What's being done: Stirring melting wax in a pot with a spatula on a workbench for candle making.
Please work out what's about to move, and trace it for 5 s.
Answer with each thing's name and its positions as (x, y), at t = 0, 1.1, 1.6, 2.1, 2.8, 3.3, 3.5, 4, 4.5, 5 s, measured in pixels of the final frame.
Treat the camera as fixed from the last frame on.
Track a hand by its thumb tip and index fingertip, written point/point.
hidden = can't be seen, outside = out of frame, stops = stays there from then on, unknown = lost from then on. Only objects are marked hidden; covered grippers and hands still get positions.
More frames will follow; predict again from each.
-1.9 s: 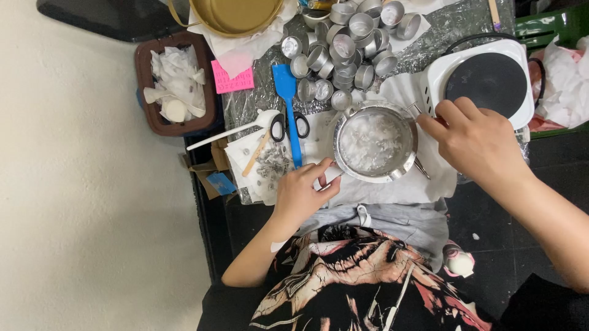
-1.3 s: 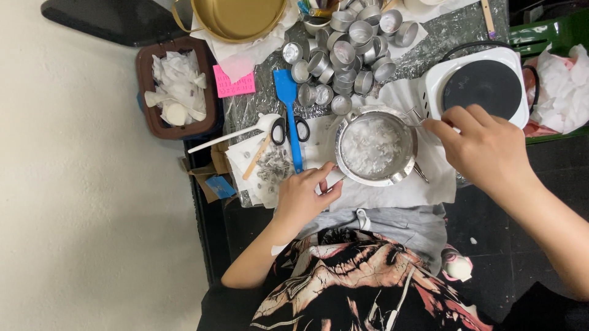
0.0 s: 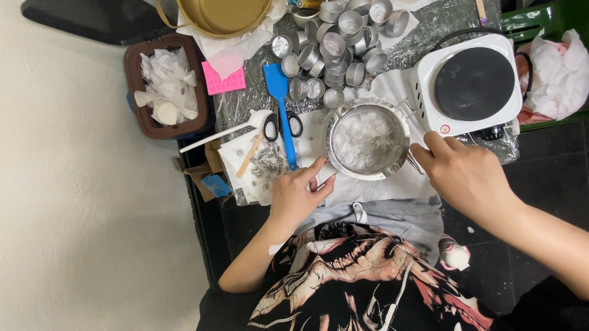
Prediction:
steel melting pot with wire handle: (368, 139) (372, 142) (368, 141) (369, 143) (358, 144) (357, 144) (356, 144) (357, 143) (362, 142) (367, 148)
thin metal pick with pink end: (407, 149) (394, 172) (399, 160) (404, 147) (399, 143) (404, 138) (393, 140) (396, 129) (392, 117) (396, 139)
left hand: (332, 180)/(327, 160) (346, 190)/(336, 169) (346, 191)/(335, 168) (333, 183)/(327, 164) (317, 178)/(313, 157) (317, 178)/(313, 157) (317, 178)/(313, 157) (317, 177)/(313, 157) (326, 177)/(317, 158) (333, 183)/(322, 165)
right hand: (442, 162)/(423, 150) (422, 192)/(403, 172) (383, 199)/(372, 180) (417, 154)/(412, 145) (427, 151)/(414, 145) (421, 144)/(419, 139) (411, 149)/(406, 143) (416, 132)/(410, 129) (421, 125)/(410, 116) (426, 151)/(418, 139)

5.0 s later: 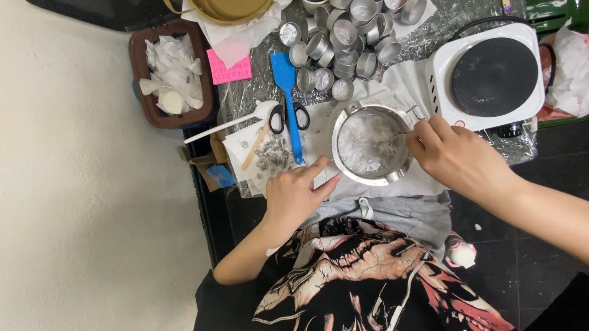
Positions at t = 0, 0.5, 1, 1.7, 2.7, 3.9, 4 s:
steel melting pot with wire handle: (373, 143) (373, 144) (371, 141) (371, 141) (375, 137) (362, 132) (366, 131)
thin metal pick with pink end: (404, 134) (406, 138) hidden hidden hidden hidden (400, 113)
left hand: (337, 179)/(325, 159) (337, 181)/(327, 159) (338, 180)/(326, 159) (338, 180)/(327, 160) (347, 187)/(335, 165) (320, 162)/(316, 139) (325, 164)/(319, 140)
right hand: (435, 147)/(427, 135) (435, 149)/(425, 137) (429, 171)/(412, 155) (403, 186)/(391, 172) (369, 180)/(364, 168) (408, 101)/(409, 100) (413, 108)/(419, 108)

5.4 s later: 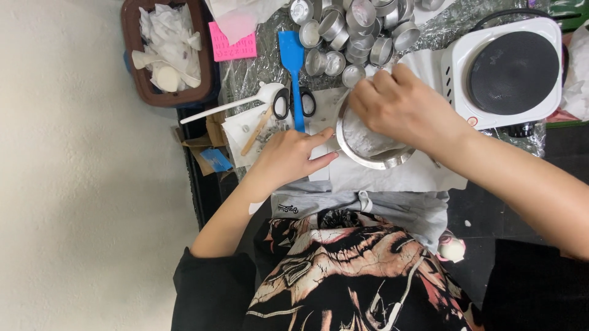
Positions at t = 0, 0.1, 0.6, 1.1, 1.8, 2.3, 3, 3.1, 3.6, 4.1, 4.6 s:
steel melting pot with wire handle: (377, 126) (376, 126) (382, 119) (379, 125) (385, 127) stops
thin metal pick with pink end: hidden hidden hidden (419, 100) (416, 114) hidden hidden hidden (412, 106) hidden hidden
left hand: (333, 157)/(332, 132) (333, 156)/(331, 132) (333, 156)/(330, 134) (333, 157)/(331, 134) (340, 166)/(334, 140) (342, 168)/(336, 141) (351, 169)/(346, 141) (349, 169)/(345, 141) stops
right hand: (378, 97)/(380, 96) (373, 99)/(377, 99) (370, 136)/(366, 129) (442, 103)/(430, 98) (443, 124)/(441, 119) (435, 110)/(423, 102) (452, 128)/(438, 116) (453, 128)/(440, 117) (442, 116)/(423, 102) (443, 132)/(432, 120) (451, 126)/(439, 118)

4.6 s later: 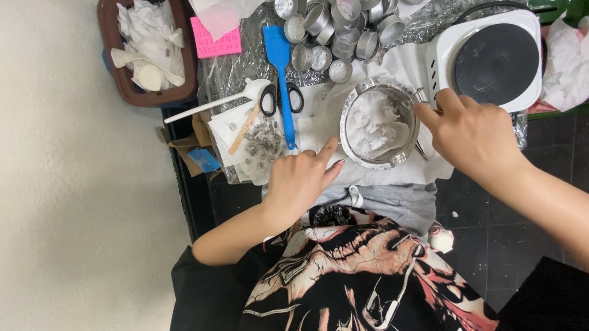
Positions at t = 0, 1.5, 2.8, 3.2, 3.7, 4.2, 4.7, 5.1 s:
steel melting pot with wire handle: (379, 123) (373, 137) (377, 137) (371, 132) (370, 126) (371, 127) stops
thin metal pick with pink end: hidden (387, 167) hidden (395, 134) (410, 133) (411, 124) (402, 140) (409, 140)
left hand: (339, 166)/(332, 138) (333, 178)/(323, 158) (340, 181)/(331, 161) (337, 176)/(325, 156) (334, 171)/(323, 148) (336, 172)/(325, 149) (341, 172)/(328, 151) (342, 172)/(328, 150)
right hand: (441, 118)/(429, 110) (418, 191)/(403, 170) (362, 181)/(363, 173) (407, 141)/(407, 133) (424, 145)/(423, 136) (428, 134)/(428, 131) (416, 147)/(420, 145) (429, 143)/(431, 144)

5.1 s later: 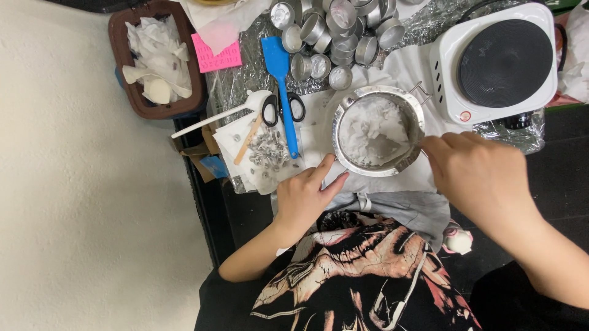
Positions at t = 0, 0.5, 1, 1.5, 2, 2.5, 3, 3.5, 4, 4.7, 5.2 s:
blue silicone spatula: (283, 92) (283, 92) (283, 92) (272, 107) (364, 151) (414, 131) (437, 124) (420, 119) (421, 118) (431, 104) (413, 102)
thin metal pick with pink end: (412, 143) (414, 128) (416, 112) stops
left hand: (345, 177)/(331, 155) (344, 176)/(329, 154) (304, 148)/(295, 140) (270, 138)/(272, 137) (350, 206)/(347, 193) (353, 192)/(338, 173) (351, 188)/(338, 177) (350, 187)/(337, 178) (347, 185)/(336, 178) stops
right hand: (432, 147)/(435, 148) (441, 144)/(437, 137) (425, 156)/(434, 133) (408, 169)/(413, 151) (354, 201)/(330, 188) (417, 105)/(415, 127) (449, 97)/(440, 122) (430, 98)/(425, 121) (430, 91)/(422, 117) (448, 72)/(436, 98) (430, 70)/(415, 95)

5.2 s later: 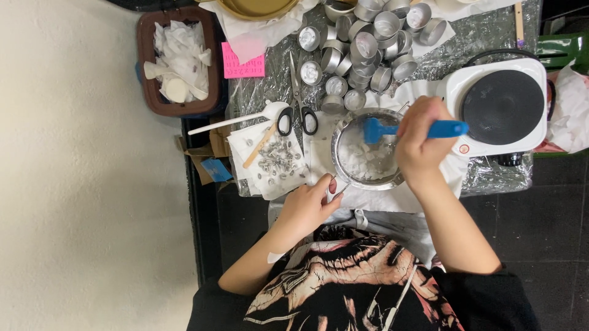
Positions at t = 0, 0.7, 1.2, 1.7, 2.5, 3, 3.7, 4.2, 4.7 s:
blue silicone spatula: (411, 130) (393, 141) (383, 139) (371, 127) (405, 153) (414, 146) (422, 131) (436, 136) (439, 159)
right hand: (428, 104)/(412, 124) (407, 112)/(395, 136) (402, 112)/(384, 135) (380, 95)/(373, 121) (420, 155)/(407, 153) (430, 131)/(418, 148) (440, 105)/(428, 130) (439, 108)/(433, 136) (469, 132)/(446, 153)

